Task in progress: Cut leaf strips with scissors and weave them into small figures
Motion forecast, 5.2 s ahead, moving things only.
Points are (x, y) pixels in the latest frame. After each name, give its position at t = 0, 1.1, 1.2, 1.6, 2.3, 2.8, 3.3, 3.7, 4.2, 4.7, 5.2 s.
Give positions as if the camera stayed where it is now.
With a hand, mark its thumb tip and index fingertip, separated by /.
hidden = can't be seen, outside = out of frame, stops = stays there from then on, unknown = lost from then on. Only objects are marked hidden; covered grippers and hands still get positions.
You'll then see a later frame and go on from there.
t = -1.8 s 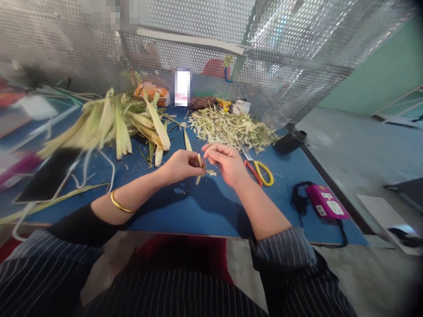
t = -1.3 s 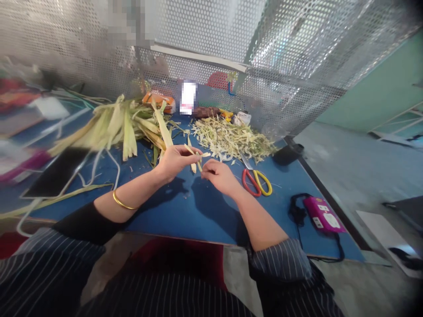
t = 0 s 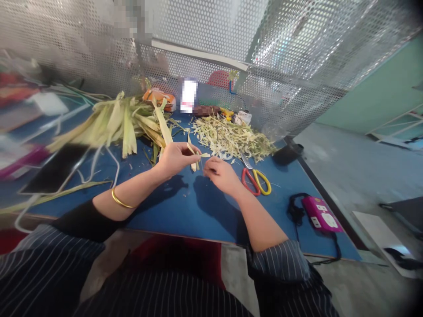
small woven leaf figure: (198, 154) (196, 156) (197, 158) (201, 162) (199, 190) (190, 190) (190, 189) (192, 190) stops
left hand: (201, 158)/(200, 155) (199, 157)/(200, 155) (200, 161)/(201, 158) (199, 164)/(201, 163) (190, 189)/(193, 188) (187, 183)/(184, 183) (195, 175)/(190, 180) (196, 182)/(197, 180) (199, 183)/(198, 184) (200, 180)/(197, 181) (199, 178)/(196, 178)
right hand: (207, 170)/(205, 176) (205, 168)/(202, 173) (205, 168)/(202, 174) (210, 163)/(208, 170) (201, 179)/(197, 184) (200, 183)/(193, 186) (200, 182)/(200, 188) (198, 180)/(200, 186) (202, 170)/(203, 175) (211, 168)/(211, 171) (203, 175)/(202, 177)

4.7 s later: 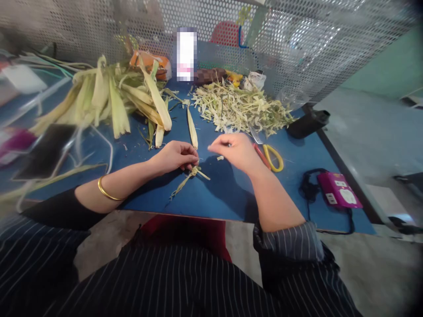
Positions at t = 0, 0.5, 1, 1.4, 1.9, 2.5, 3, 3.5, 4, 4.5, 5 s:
small woven leaf figure: (194, 172) (195, 170) (195, 169) (194, 168) (193, 166) (192, 164) (193, 160) (194, 157) (193, 158) (191, 154) (193, 160)
left hand: (201, 158)/(198, 160) (201, 157)/(197, 157) (200, 156)/(197, 156) (199, 158)/(195, 155) (197, 158)/(195, 156) (191, 154)/(194, 155) (195, 151)/(194, 153) (196, 150)/(192, 151) (195, 151)/(192, 151) (187, 143)/(182, 145) (191, 143)/(187, 145)
right hand: (213, 145)/(214, 148) (205, 153)/(204, 156) (204, 154)/(205, 158) (202, 158)/(201, 158) (202, 156)/(196, 150) (198, 156)/(195, 155) (198, 154)/(195, 153) (203, 148)/(201, 150) (201, 149)/(196, 151) (206, 155)/(205, 160) (204, 145)/(203, 152)

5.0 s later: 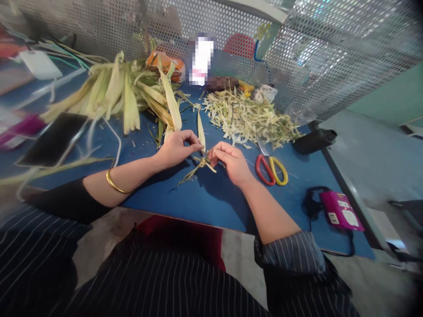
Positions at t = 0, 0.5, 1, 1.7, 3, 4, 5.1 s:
small woven leaf figure: (202, 164) (200, 168) (198, 169) (198, 175) (202, 168) stops
left hand: (201, 146)/(196, 148) (208, 152)/(200, 153) (206, 156)/(200, 157) (206, 159)/(200, 166) (207, 158)/(206, 157) (199, 158)/(203, 160) (207, 157)/(202, 154)
right hand: (214, 151)/(212, 157) (211, 154)/(213, 161) (209, 157)/(210, 165) (208, 157)/(209, 162) (208, 162)/(211, 165) (210, 158)/(203, 149) (204, 160)/(201, 155)

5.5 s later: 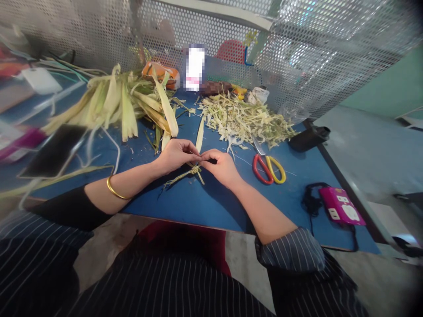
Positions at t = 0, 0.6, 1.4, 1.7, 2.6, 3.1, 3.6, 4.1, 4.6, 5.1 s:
small woven leaf figure: (195, 170) (196, 167) (199, 165) (198, 164) (198, 163) (198, 166) (196, 169) (197, 166) (204, 167) (215, 150)
left hand: (202, 159)/(197, 156) (196, 157)/(197, 158) (200, 156)/(196, 156) (199, 155)/(196, 156) (196, 153)/(191, 153) (202, 152)/(195, 153) (204, 154)/(197, 157) (203, 152)/(196, 155) (215, 147)/(211, 148) (215, 162)/(216, 144)
right hand: (202, 162)/(201, 163) (203, 160)/(202, 162) (208, 155)/(205, 155) (210, 156)/(209, 159) (211, 157)/(209, 158) (207, 160)/(207, 165) (212, 149)/(211, 158) (208, 152)/(209, 159) (210, 152)/(208, 154) (228, 140)/(224, 141)

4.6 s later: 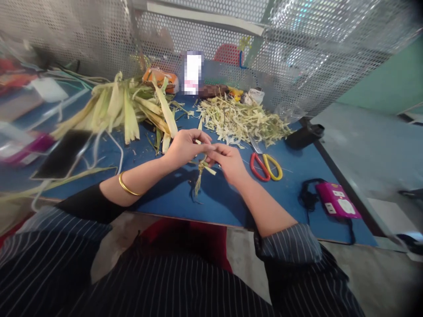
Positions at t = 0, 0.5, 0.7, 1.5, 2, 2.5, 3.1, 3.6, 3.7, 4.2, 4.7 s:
small woven leaf figure: (202, 166) (213, 150) (206, 149) (209, 154) (207, 152) (198, 139) (191, 133) (187, 132) (188, 132) (193, 137) (196, 137)
red and yellow scissors: (262, 162) (262, 162) (262, 162) (262, 162) (262, 162) (258, 159) (297, 168) (225, 176) (223, 174) (217, 173) (215, 174)
thin white thread: hidden hidden hidden hidden hidden (236, 154) (252, 155) (256, 160) (256, 159) (262, 160) (262, 160)
left hand: (212, 146)/(208, 147) (212, 161)/(213, 143) (211, 155)/(212, 150) (213, 154)/(209, 158) (212, 150)/(205, 156) (203, 137)/(202, 143) (197, 134)/(196, 140) (192, 132)/(190, 136) (193, 132)/(190, 137) (199, 138)/(196, 142) (199, 137)/(197, 142)
right hand: (208, 152)/(206, 154) (224, 139)/(221, 140) (222, 140)/(219, 141) (211, 149)/(212, 151) (228, 136)/(228, 136) (263, 168)/(266, 163) (282, 168)/(283, 159) (221, 179)/(216, 171) (215, 178)/(214, 171) (205, 169)/(208, 167) (205, 170)/(206, 168)

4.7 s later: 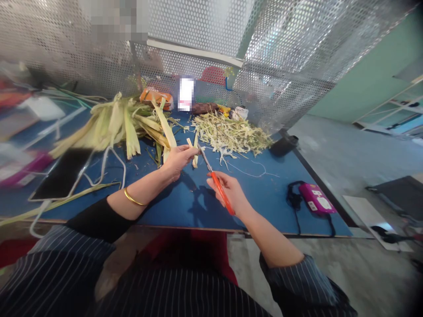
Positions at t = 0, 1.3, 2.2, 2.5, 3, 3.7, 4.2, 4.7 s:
small woven leaf figure: (196, 151) (200, 151) (182, 133) (183, 135) (184, 135) (184, 136) (183, 133) (183, 132)
red and yellow scissors: (216, 183) (217, 153) (210, 165) (210, 166) (210, 168) (210, 167) (212, 164) (209, 169)
left hand: (199, 151)/(198, 155) (203, 150)/(202, 151) (186, 134)/(182, 132) (187, 137)/(183, 133) (188, 138)/(185, 134) (188, 137)/(184, 133) stops
right hand: (207, 180)/(207, 178) (208, 154)/(212, 146) (204, 163)/(202, 164) (203, 163)/(202, 167) (200, 163)/(202, 170) (201, 162)/(203, 170) (212, 159)/(203, 162) (208, 163)/(198, 169)

